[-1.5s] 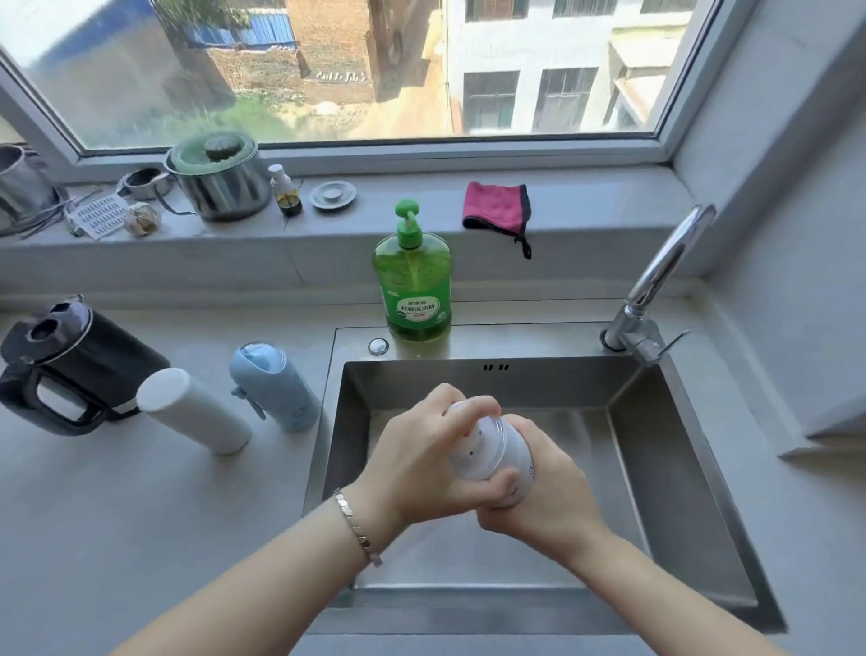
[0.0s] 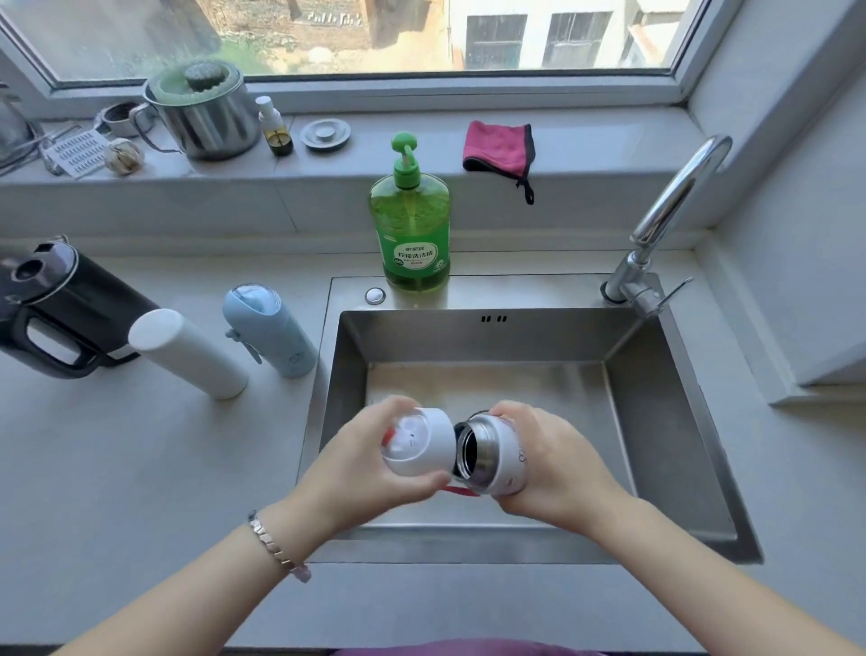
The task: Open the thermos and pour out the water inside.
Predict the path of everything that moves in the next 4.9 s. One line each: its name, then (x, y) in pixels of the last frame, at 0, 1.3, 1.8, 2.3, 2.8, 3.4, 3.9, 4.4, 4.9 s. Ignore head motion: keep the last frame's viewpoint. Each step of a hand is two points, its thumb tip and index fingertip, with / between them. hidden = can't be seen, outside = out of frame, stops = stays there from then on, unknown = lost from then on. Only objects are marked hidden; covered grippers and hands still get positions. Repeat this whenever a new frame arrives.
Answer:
pale lilac patterned thermos body: (495, 454) (310, 431) (270, 460) stops
pale lilac lid with red loop: (419, 442) (198, 468) (199, 455) stops
light blue thermos body: (283, 344) (283, 344) (283, 344) (282, 351) (338, 393) (483, 444) (498, 446) (495, 461) (530, 415)
light blue domed lid: (250, 307) (250, 307) (250, 307) (251, 312) (257, 372) (442, 411) (440, 428) (427, 451) (261, 418)
left hand: (442, 483)/(428, 418) (208, 480)/(207, 433) (214, 461)/(205, 420) (159, 408)/(182, 399) (286, 370)/(311, 315) (450, 368)/(429, 379) (471, 428)/(446, 394) (453, 491)/(458, 415) (296, 437)/(274, 380)
right hand: (494, 481)/(481, 425) (296, 469)/(296, 408) (310, 470)/(309, 409) (248, 365)/(267, 321) (313, 430)/(312, 356) (458, 461)/(470, 397) (485, 488)/(469, 408) (469, 500)/(455, 418) (520, 438)/(496, 388)

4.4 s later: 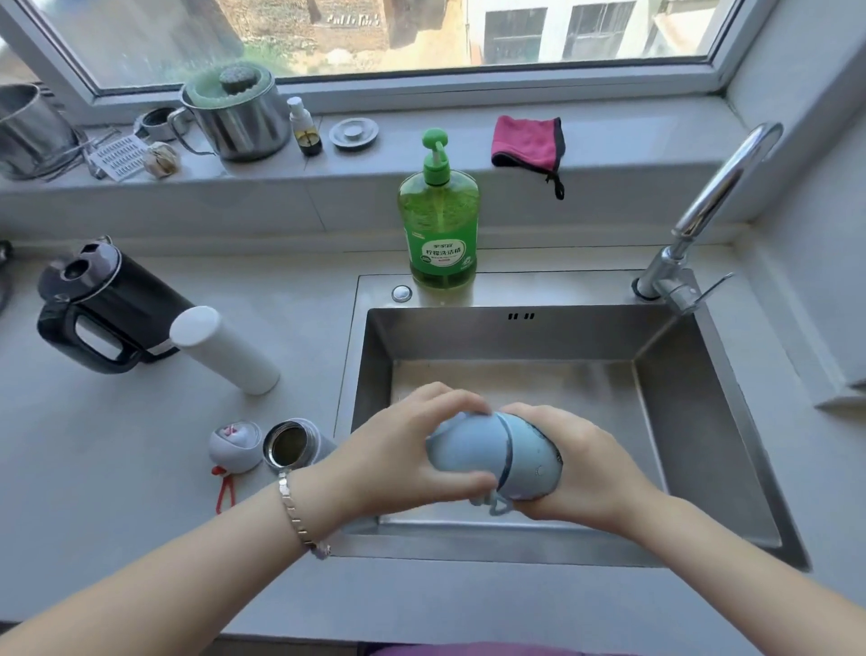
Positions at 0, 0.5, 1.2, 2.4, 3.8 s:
light blue thermos body: (533, 459) (564, 413) (406, 371) (305, 367) (305, 367)
light blue domed lid: (467, 448) (306, 412) (176, 406) (200, 388) (200, 388)
tall white thermos body: (237, 358) (237, 358) (237, 358) (237, 358) (549, 443)
round white lid: (196, 329) (196, 329) (196, 329) (196, 329) (467, 415)
left hand: (494, 488)/(497, 411) (335, 432)/(312, 375) (202, 425)/(182, 370) (211, 371)/(172, 299) (505, 385)/(460, 405)
right hand: (506, 498)/(491, 415) (553, 437)/(528, 386) (384, 398)/(391, 339) (339, 389)/(330, 349) (493, 457)/(485, 415)

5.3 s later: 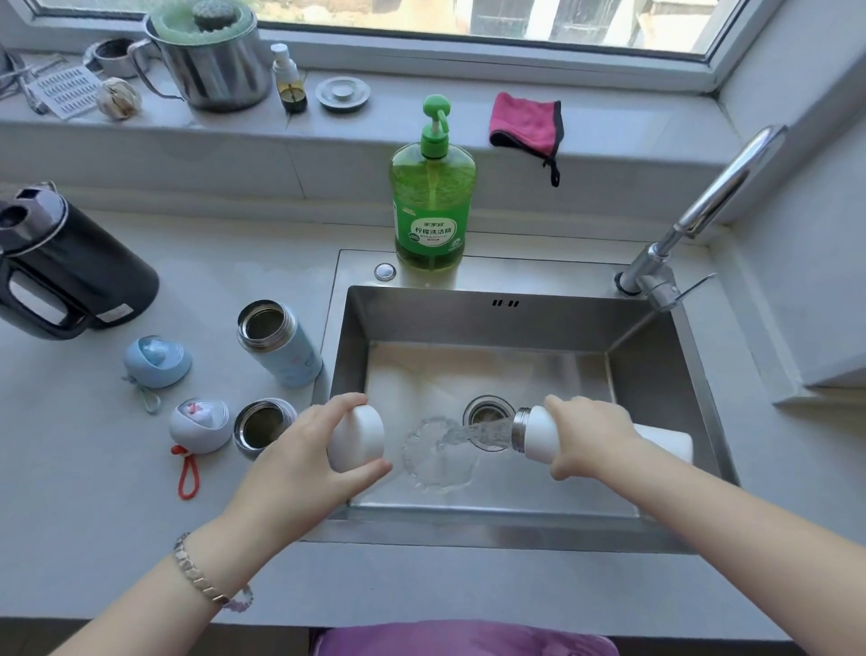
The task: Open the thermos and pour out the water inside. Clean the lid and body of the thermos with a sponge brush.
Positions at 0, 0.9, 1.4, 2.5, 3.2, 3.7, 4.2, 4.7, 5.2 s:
pale lilac patterned thermos body: (268, 427) (268, 427) (268, 427) (224, 446) hidden hidden hidden (255, 444) (255, 444)
tall white thermos body: (602, 440) (411, 401) (372, 382) (283, 392) stops
round white lid: (357, 438) (171, 478) (203, 488) hidden hidden hidden hidden hidden (225, 492)
yellow sponge brush with blue handle: hidden hidden hidden hidden outside outside hidden (707, 308) (542, 341)
left hand: (391, 460)/(372, 395) (192, 499)/(179, 445) (245, 507)/(214, 438) (229, 451)/(209, 408) (750, 108)/(730, 120) outside outside (520, 257)/(525, 262) (402, 337)/(410, 338)
right hand: (555, 463)/(554, 416) (374, 436)/(383, 367) (327, 412)/(350, 349) (304, 432)/(309, 379) outside unknown

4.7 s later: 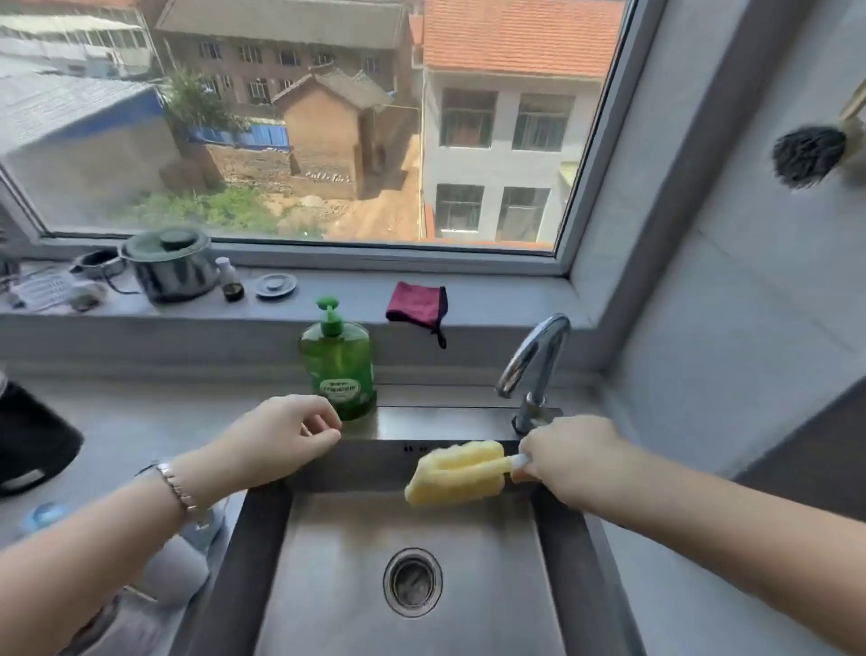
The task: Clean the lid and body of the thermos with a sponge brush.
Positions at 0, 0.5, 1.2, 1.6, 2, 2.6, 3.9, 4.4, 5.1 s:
yellow sponge brush with blue handle: (480, 469) (379, 503) (351, 367) (337, 363) (336, 361) (337, 366) (383, 558) (337, 587) (320, 626)
left hand: (338, 434)/(340, 438) (257, 507)/(263, 507) (344, 299)/(348, 310) (340, 304)/(351, 313) (339, 305)/(349, 310) (335, 303)/(347, 306) (172, 642)/(194, 639) outside outside
right hand: (517, 461)/(526, 465) (397, 532)/(380, 510) (350, 359)/(347, 374) (334, 362)/(330, 361) (332, 358)/(329, 358) (333, 361)/(328, 364) (376, 488)/(377, 525) (321, 535)/(321, 564) (314, 623)/(317, 607)

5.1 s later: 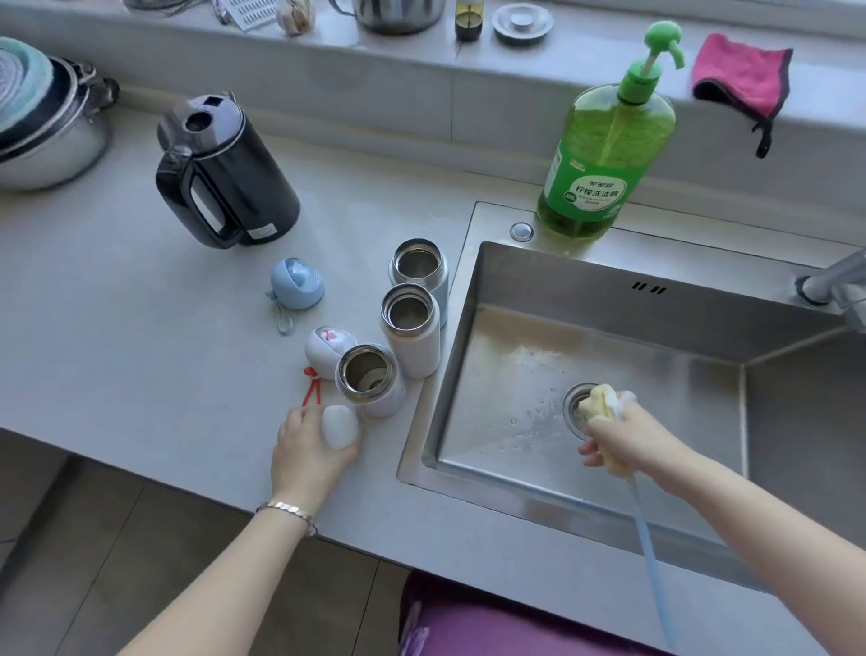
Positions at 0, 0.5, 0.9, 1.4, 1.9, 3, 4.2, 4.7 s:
round white lid: (338, 426) (583, 427) outside outside (837, 388) (849, 362) (819, 377) (817, 351)
yellow sponge brush with blue handle: (610, 436) (718, 425) (844, 428) outside outside (839, 407) outside (862, 410)
left hand: (356, 439)/(326, 414) (602, 451)/(550, 394) outside/(770, 388) outside/(822, 363) (800, 406)/(810, 388) (824, 384)/(794, 356) (814, 360)/(759, 342) (812, 330)/(741, 315)
right hand: (589, 428)/(589, 414) (681, 409)/(680, 394) (823, 407)/(815, 453) (852, 398)/(810, 362) outside/(832, 370) (814, 420)/(820, 399) outside (815, 393)/(845, 413)

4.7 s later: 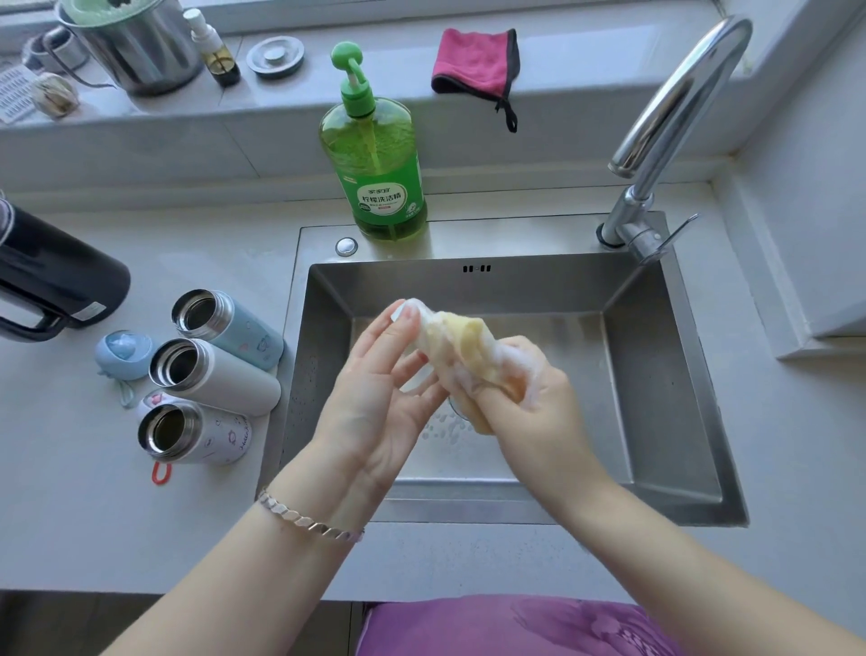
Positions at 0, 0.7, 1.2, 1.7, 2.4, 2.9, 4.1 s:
round white lid: (418, 329) (445, 377) (437, 366) (438, 351) (457, 392) (453, 402) (440, 369)
yellow sponge brush with blue handle: (474, 368) (510, 388) (498, 380) (506, 384) (503, 367) (474, 386) (467, 394)
left hand: (420, 309)/(427, 298) (474, 395)/(456, 357) (472, 381)/(454, 329) (427, 339)/(433, 341) (433, 346)/(479, 344) (428, 355)/(473, 362) (419, 333)/(463, 344)
right hand: (451, 361)/(444, 377) (496, 363)/(481, 383) (483, 354)/(476, 386) (485, 374)/(483, 396) (492, 375)/(476, 353) (467, 384)/(450, 394) (437, 390)/(438, 377)

